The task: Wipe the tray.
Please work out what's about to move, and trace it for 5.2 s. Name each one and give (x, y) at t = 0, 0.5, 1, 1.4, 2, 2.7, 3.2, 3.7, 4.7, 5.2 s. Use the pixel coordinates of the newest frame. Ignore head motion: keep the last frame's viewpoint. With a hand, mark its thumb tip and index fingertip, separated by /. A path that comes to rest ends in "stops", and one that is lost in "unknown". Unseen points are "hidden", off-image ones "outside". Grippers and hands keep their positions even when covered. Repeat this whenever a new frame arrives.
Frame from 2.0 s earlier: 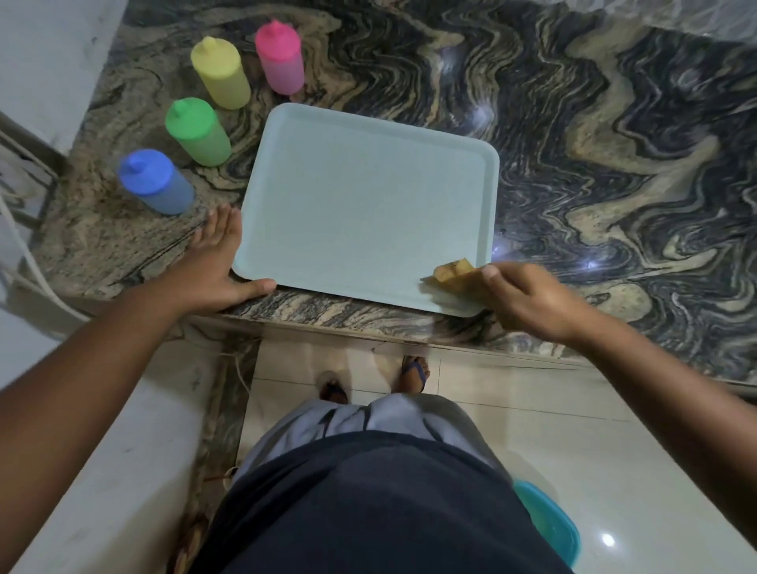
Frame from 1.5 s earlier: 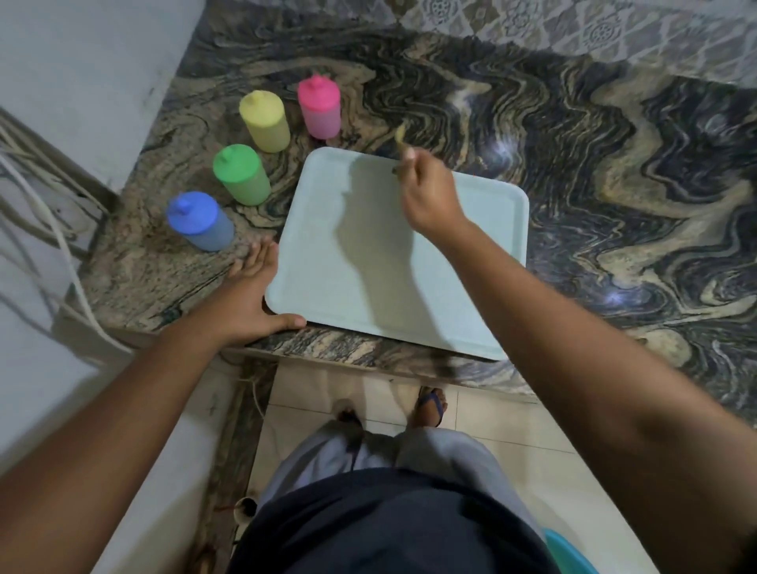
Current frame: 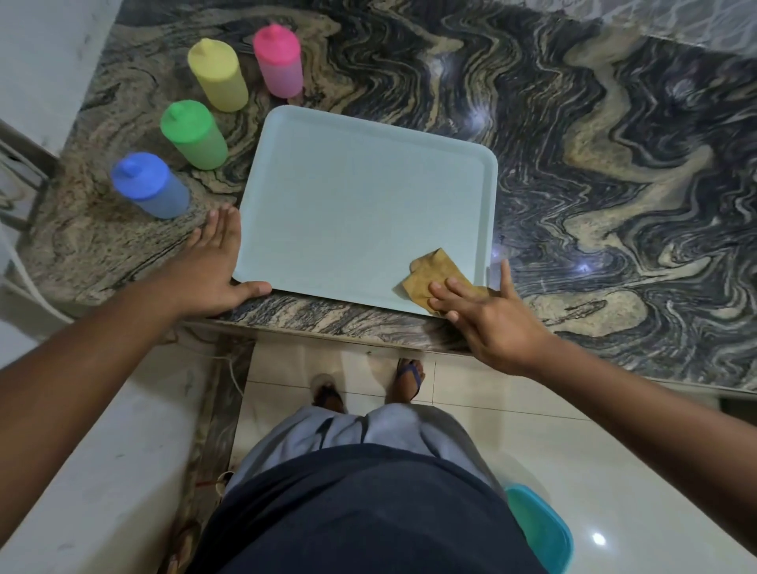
yellow-brown cloth: (435, 281) (503, 243) (443, 140) (451, 174) (442, 278) (354, 281) (398, 244) (380, 182) (314, 158) (279, 261)
left hand: (269, 286)/(234, 209) (283, 297)/(235, 207) (297, 286)/(236, 204) (300, 287)/(235, 205) (301, 288)/(235, 205) (301, 287)/(235, 205) (291, 282)/(236, 205) (340, 188)/(351, 212) (299, 166)/(285, 128) (272, 230)/(276, 210)
right hand: (454, 311)/(432, 298) (536, 203)/(511, 234) (431, 170)/(430, 150) (433, 208)/(440, 182) (431, 313)/(428, 285) (345, 307)/(338, 301) (423, 208)/(408, 233) (389, 146)/(374, 155) (348, 141)/(353, 126) (295, 214)/(275, 189)

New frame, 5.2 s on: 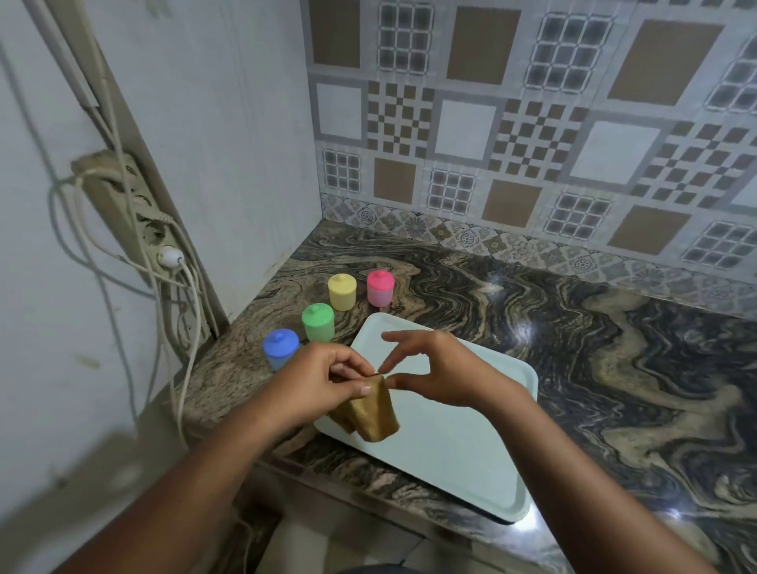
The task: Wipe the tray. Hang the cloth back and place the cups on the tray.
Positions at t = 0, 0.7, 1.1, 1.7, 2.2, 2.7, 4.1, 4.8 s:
yellow-brown cloth: (369, 409) (330, 334) (230, 137) (133, 34) (145, 65) (155, 75) stops
blue lidded cup: (280, 349) (280, 349) (280, 349) (280, 349) (280, 349) (280, 349) (287, 348) (355, 286)
green lidded cup: (318, 322) (318, 322) (318, 322) (318, 322) (318, 322) (318, 322) (310, 327) (391, 287)
left hand: (368, 389)/(375, 376) (315, 318)/(317, 304) (201, 91)/(223, 84) (112, 22)/outside (123, 71)/(112, 41) (173, 112)/(162, 103) (293, 359)/(281, 330) (355, 298)/(354, 271)
right hand: (385, 381)/(376, 364) (341, 297)/(341, 294) (282, 84)/(264, 73) (159, 16)/outside (173, 50)/(168, 52) (204, 94)/(188, 75) (319, 331)/(305, 307) (387, 292)/(386, 266)

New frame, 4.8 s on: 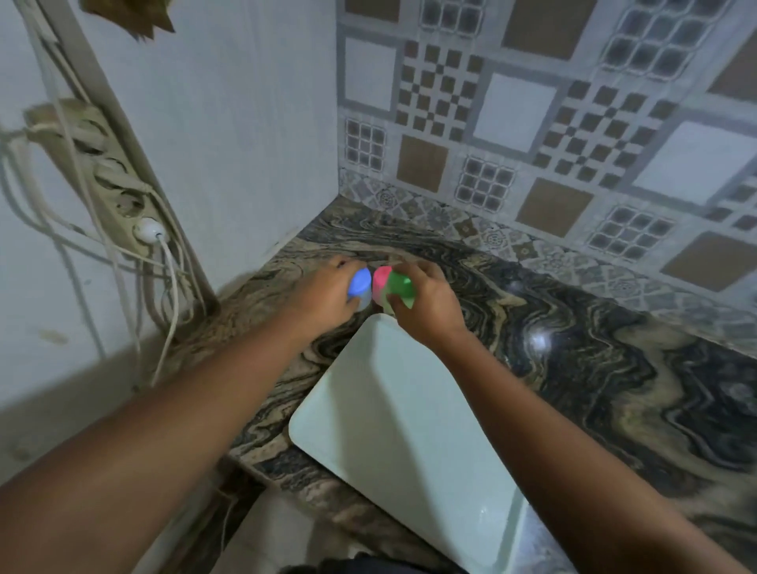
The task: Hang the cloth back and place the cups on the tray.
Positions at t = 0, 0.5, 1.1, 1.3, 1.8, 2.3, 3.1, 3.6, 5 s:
blue lidded cup: (358, 285) (392, 325) (388, 331) stops
green lidded cup: (400, 289) (420, 339) (415, 341) stops
yellow lidded cup: (346, 282) (346, 282) (346, 282) (346, 282) (346, 282) (351, 284) (375, 254) (472, 327) (469, 368)
pink lidded cup: (382, 283) (382, 283) (382, 283) (382, 283) (382, 283) (385, 284) (418, 258) (513, 335) (494, 385)
left hand: (354, 301)/(359, 269) (387, 340)/(398, 311) (385, 351)/(396, 313) (387, 333)/(387, 294) (366, 272)/(361, 241) (348, 295)/(357, 268) (369, 263)/(381, 233) (466, 338)/(486, 305) (480, 386)/(498, 333)
right hand: (391, 300)/(395, 269) (411, 352)/(417, 323) (404, 358)/(419, 314) (413, 340)/(438, 298) (389, 275)/(403, 245) (382, 290)/(390, 269) (409, 263)/(423, 241) (500, 343)/(524, 313) (479, 397)/(528, 355)

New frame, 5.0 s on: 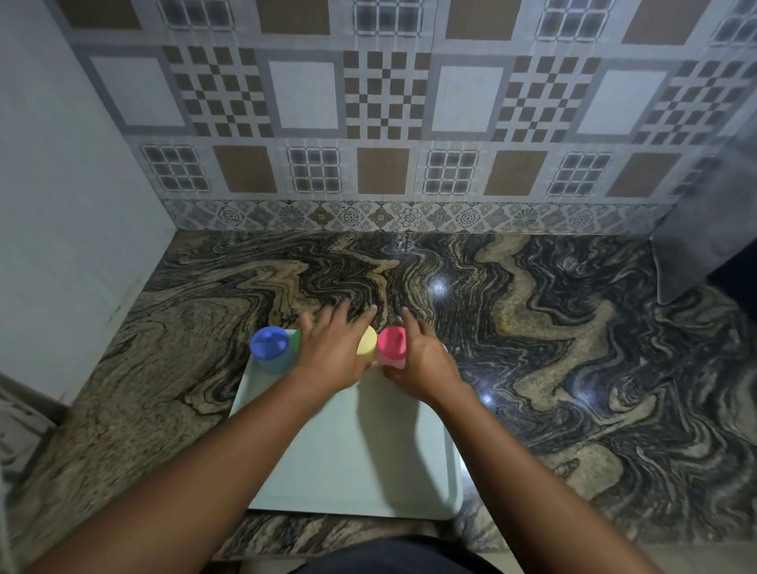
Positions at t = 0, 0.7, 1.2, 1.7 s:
pale green tray: (349, 426) (349, 426) (344, 407) (346, 309)
blue lidded cup: (272, 349) (272, 349) (267, 337) (282, 243)
green lidded cup: (297, 343) (297, 343) (308, 330) (318, 239)
yellow lidded cup: (365, 343) (360, 345) (358, 330) (362, 243)
pink lidded cup: (393, 347) (396, 348) (394, 332) (395, 247)
left hand: (376, 355)/(372, 301) (230, 421)/(217, 403) (229, 423)/(233, 404) (250, 305)/(251, 294)
right hand: (380, 365)/(406, 308) (447, 431)/(449, 407) (452, 404)/(441, 390) (444, 307)/(447, 306)

